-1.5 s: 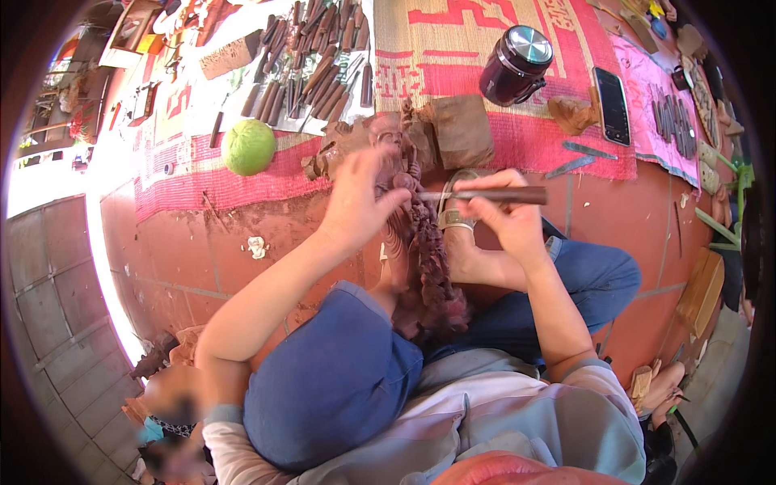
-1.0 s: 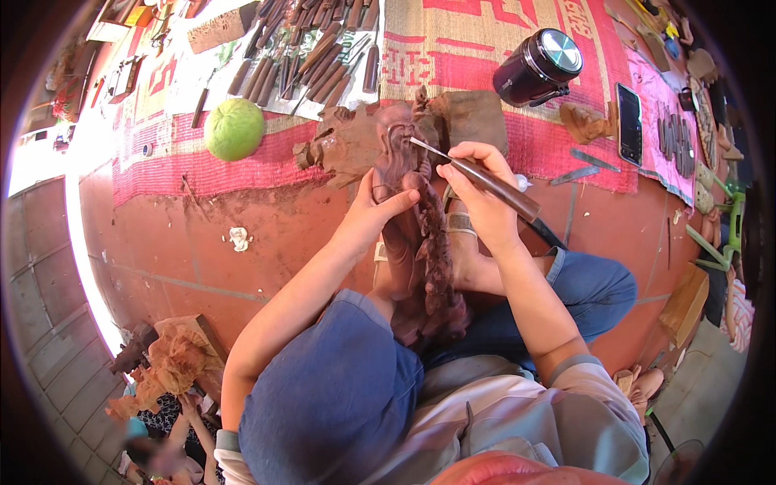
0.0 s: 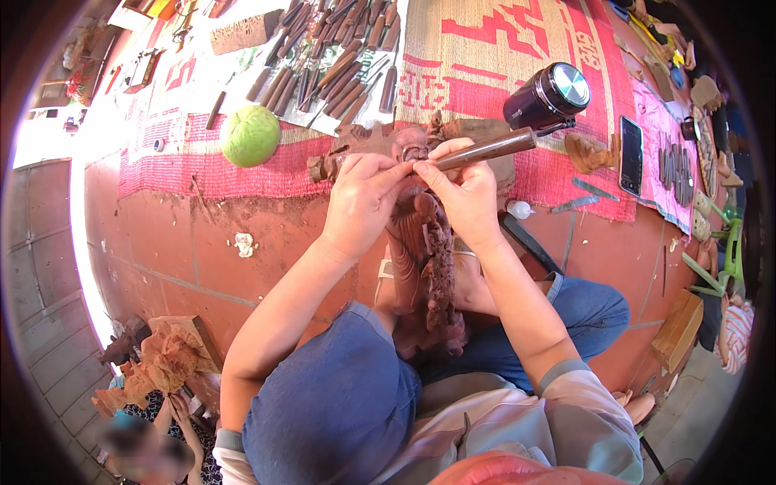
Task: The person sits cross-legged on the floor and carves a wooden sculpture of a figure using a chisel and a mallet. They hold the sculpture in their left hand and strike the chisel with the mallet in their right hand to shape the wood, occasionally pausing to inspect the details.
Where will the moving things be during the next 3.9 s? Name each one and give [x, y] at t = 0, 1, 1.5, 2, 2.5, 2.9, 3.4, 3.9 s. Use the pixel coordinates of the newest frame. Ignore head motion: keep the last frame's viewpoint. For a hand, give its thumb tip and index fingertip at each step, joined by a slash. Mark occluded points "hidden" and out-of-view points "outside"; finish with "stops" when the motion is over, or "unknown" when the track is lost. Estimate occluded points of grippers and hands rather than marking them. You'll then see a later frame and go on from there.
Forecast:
wooden-handled chisel: [475, 153] [477, 136] [472, 130] [471, 133] [468, 144] [473, 144] [472, 141] [468, 153]
left hand: [401, 186]/[407, 167] [430, 220]/[402, 185] [432, 218]/[400, 186] [432, 221]/[395, 187] [427, 217]/[394, 185] [429, 219]/[398, 185] [428, 218]/[393, 188] [426, 216]/[388, 187]
right hand: [421, 167]/[432, 161] [438, 144]/[446, 139] [431, 146]/[438, 140] [433, 146]/[442, 141] [423, 153]/[432, 147] [429, 155]/[439, 149] [427, 151]/[437, 149] [423, 155]/[432, 152]

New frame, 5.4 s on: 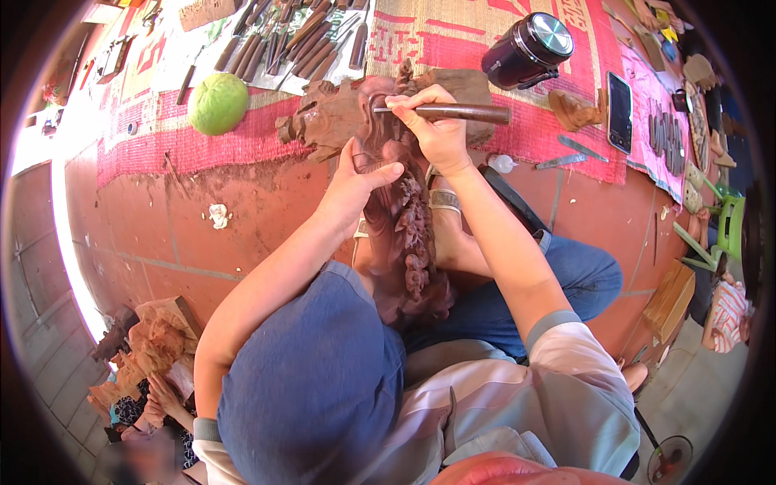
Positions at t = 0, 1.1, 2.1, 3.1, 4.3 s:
wooden-handled chisel: [443, 110] [456, 100] [445, 106] [443, 115] [440, 147]
left hand: [399, 165]/[363, 139] [402, 170]/[364, 141] [401, 170]/[363, 140] [399, 170]/[361, 142] [420, 172]/[405, 95]
right hand: [396, 108]/[407, 107] [405, 99]/[417, 96] [395, 102]/[405, 100] [394, 105]/[408, 105] [394, 127]/[396, 117]

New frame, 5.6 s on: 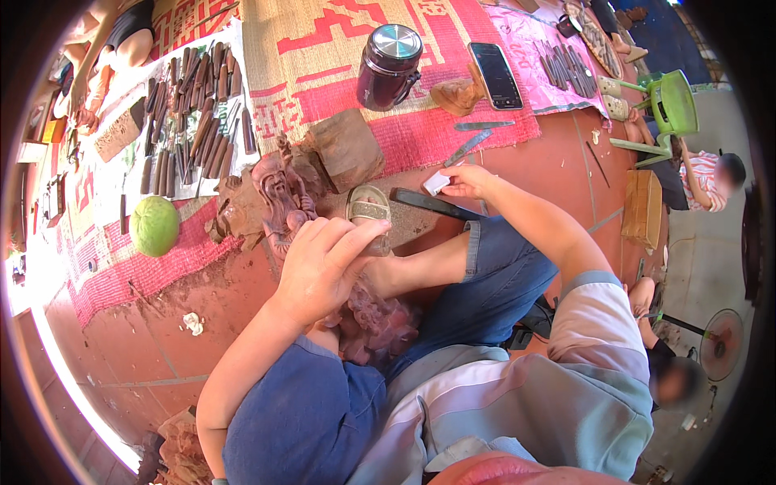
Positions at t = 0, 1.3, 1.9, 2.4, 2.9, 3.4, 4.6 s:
wooden-handled chisel: [325, 242] [323, 238] [307, 211] [292, 214] [315, 191] [334, 197] [330, 200]
dark wooden bar mallet: [436, 206] [436, 206] [428, 180] [432, 213] [407, 190] [422, 177] [413, 195]
small white glue bottle: [436, 183] hidden [488, 175] stops
left hand: [368, 257]/[380, 223] [360, 256]/[387, 228] [367, 222]/[351, 232] [322, 185]/[328, 218] [349, 163]/[347, 189] [378, 188]/[361, 204] [370, 198]/[351, 215]
right hand: [441, 169]/[441, 175] [467, 184]/[467, 157] [439, 195]/[436, 173] [431, 182]/[426, 163] [407, 181]/[410, 158] [407, 187]/[422, 159] [401, 201]/[411, 182]

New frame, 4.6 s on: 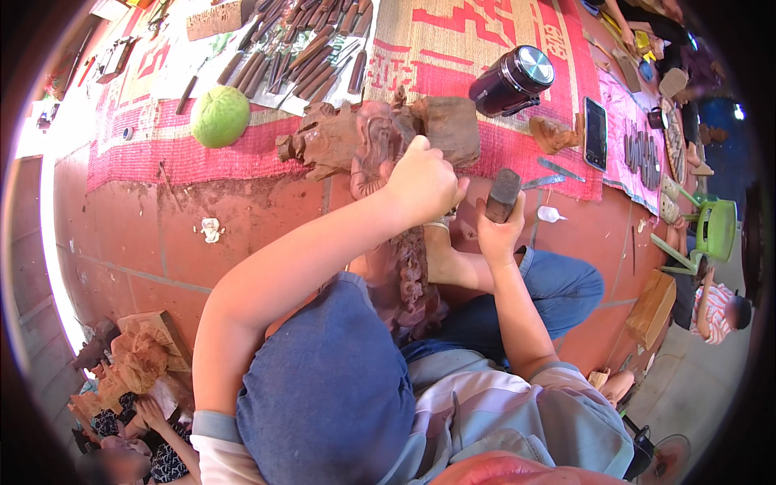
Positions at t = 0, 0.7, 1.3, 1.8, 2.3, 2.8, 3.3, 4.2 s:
wooden-handled chisel: [424, 167] [422, 165] [426, 169] [419, 166] [423, 177] [323, 181] [276, 113] hidden
dark wooden bar mallet: [502, 198] [518, 215] [497, 206] [472, 211] [500, 194] [485, 195] [482, 206] [482, 206]
left hand: [463, 183]/[437, 190] [463, 166]/[442, 178] [469, 194]/[441, 198] [454, 170]/[433, 183] [468, 228]/[443, 208] [360, 164]/[348, 148] [281, 123]/[288, 104] [377, 186]/[393, 179]
right hand: [480, 199]/[497, 187] [482, 203]/[508, 194] [474, 207]/[494, 191] [474, 206]/[489, 190] [483, 199]/[506, 179] [472, 203]/[491, 188] [385, 226]/[414, 186] [384, 216]/[401, 185]

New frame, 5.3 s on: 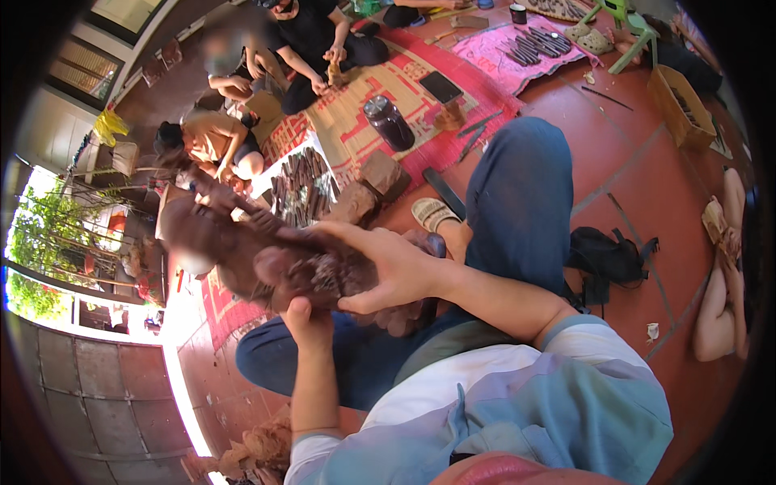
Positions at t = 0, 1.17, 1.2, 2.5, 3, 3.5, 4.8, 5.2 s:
carved wooden figure sculpture: [291, 264] [280, 299] [280, 294] [355, 237] [383, 249] [386, 244] [367, 209] [373, 208]
left hand: [295, 302]/[288, 250] [314, 334]/[285, 300] [318, 327]/[292, 295] [349, 248]/[339, 231] [339, 227]/[332, 216] [336, 224]/[332, 216] [324, 201]/[336, 187] [330, 194]/[345, 183]
right hand: [346, 302]/[318, 223] [354, 325]/[308, 262] [358, 320]/[313, 257] [396, 250]/[366, 220] [416, 250]/[381, 231] [548, 169]/[547, 162] [500, 238]/[499, 240] [494, 224]/[495, 226]

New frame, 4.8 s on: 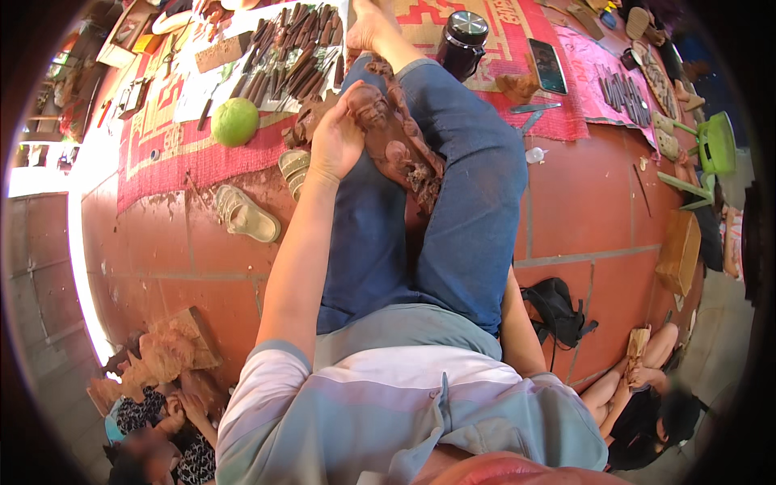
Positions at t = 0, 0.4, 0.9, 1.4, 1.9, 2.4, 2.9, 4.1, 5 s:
carved wooden figure sculpture: [395, 145] [401, 147] [372, 151] [367, 144] [365, 149] [363, 140] [361, 145] [394, 168] [393, 160]
flat metal scraper blade: [531, 122] [531, 122] [531, 122] [531, 122] [531, 122] [531, 122] [558, 128] [458, 167] [445, 120]
left hand: [338, 98]/[362, 84] [351, 92]/[376, 85] [325, 92]/[340, 88] [306, 122]/[334, 105] [354, 141]/[346, 125] [356, 139]/[347, 121] [363, 140]/[354, 121] [386, 145]/[365, 119] [386, 137]/[360, 111]
right hand: [491, 236]/[486, 232] [499, 225]/[494, 221] [481, 202]/[468, 209] [541, 127]/[539, 132] [520, 130]/[526, 136] [523, 125]/[528, 132] [560, 124]/[556, 128] [402, 161]/[405, 144] [410, 116]/[407, 113]

